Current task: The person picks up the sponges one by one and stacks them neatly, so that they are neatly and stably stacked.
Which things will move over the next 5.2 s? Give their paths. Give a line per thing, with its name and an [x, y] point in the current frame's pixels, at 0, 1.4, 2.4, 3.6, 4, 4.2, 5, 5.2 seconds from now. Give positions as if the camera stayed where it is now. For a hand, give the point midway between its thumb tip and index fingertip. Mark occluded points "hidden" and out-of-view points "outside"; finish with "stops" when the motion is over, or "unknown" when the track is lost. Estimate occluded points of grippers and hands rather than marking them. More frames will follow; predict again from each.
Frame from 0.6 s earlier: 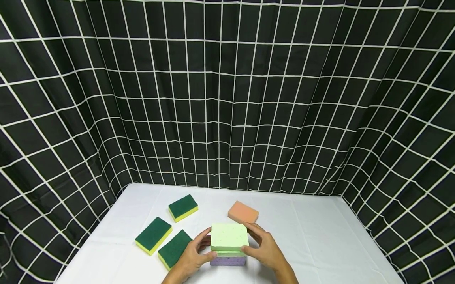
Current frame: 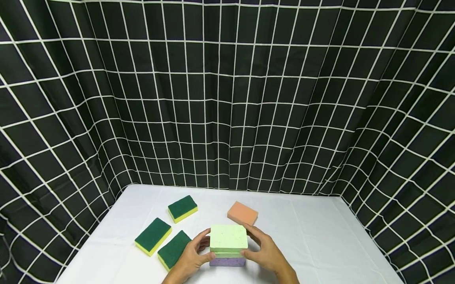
right hand: [246, 238] [246, 237] [284, 192] [270, 199] [264, 207] [261, 210] [257, 218] [258, 218]

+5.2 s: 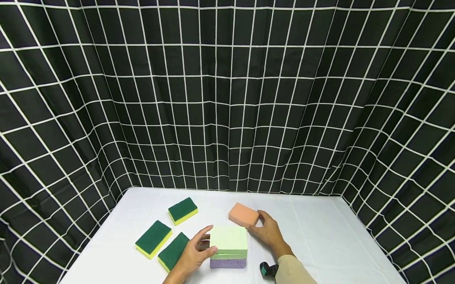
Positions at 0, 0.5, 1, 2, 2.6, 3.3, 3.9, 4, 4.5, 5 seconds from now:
orange sponge: [244, 215] [254, 215] [261, 214] [262, 210] [247, 217] [232, 226] [229, 233] stops
right hand: [258, 219] [269, 219] [277, 218] [280, 215] [266, 218] [250, 225] [246, 231] stops

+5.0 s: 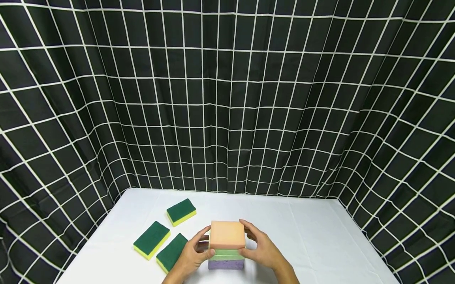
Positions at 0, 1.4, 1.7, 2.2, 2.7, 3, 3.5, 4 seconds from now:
left hand: [217, 237] [214, 241] [210, 243] [191, 232] [173, 234] [170, 241] [172, 248] [172, 258]

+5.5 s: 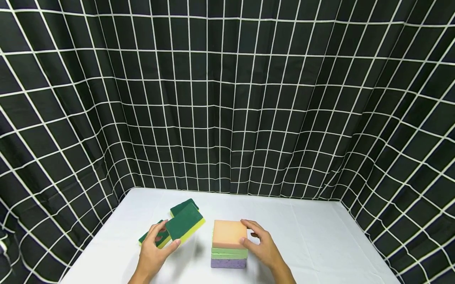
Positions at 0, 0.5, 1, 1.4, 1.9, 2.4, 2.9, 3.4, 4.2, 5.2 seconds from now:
green and yellow scouring sponge: [185, 223] [203, 216] [222, 218] [226, 220] [229, 226] stops
left hand: [179, 229] [197, 220] [214, 219] [218, 220] [222, 222] [224, 225] [224, 224] [223, 224] [220, 224] [152, 214]

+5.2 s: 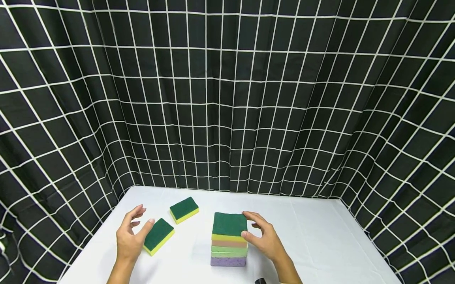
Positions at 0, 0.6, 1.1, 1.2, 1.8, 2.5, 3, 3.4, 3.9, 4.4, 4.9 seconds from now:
green and yellow scouring sponge: [158, 236] [158, 236] [156, 236] [156, 236] [151, 230] [165, 210] [176, 206] [183, 204] [200, 204] [214, 206] [225, 211]
left hand: [151, 213] [147, 228] [151, 243] [151, 244] [146, 237] [157, 217] [168, 211] [174, 210] [191, 208] [204, 209] [215, 211]

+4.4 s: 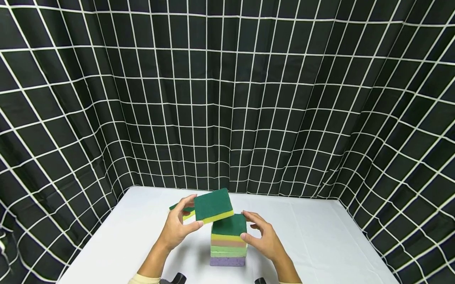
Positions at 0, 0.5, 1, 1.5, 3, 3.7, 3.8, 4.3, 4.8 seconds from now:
green and yellow scouring sponge: [214, 206] [225, 210] [231, 217] stops
left hand: [204, 208] [215, 210] [222, 214] [220, 215] [221, 219] [173, 189] [167, 186] [164, 198] [175, 211]
right hand: [246, 222] [246, 223] [246, 224] [248, 222] [248, 213] stops

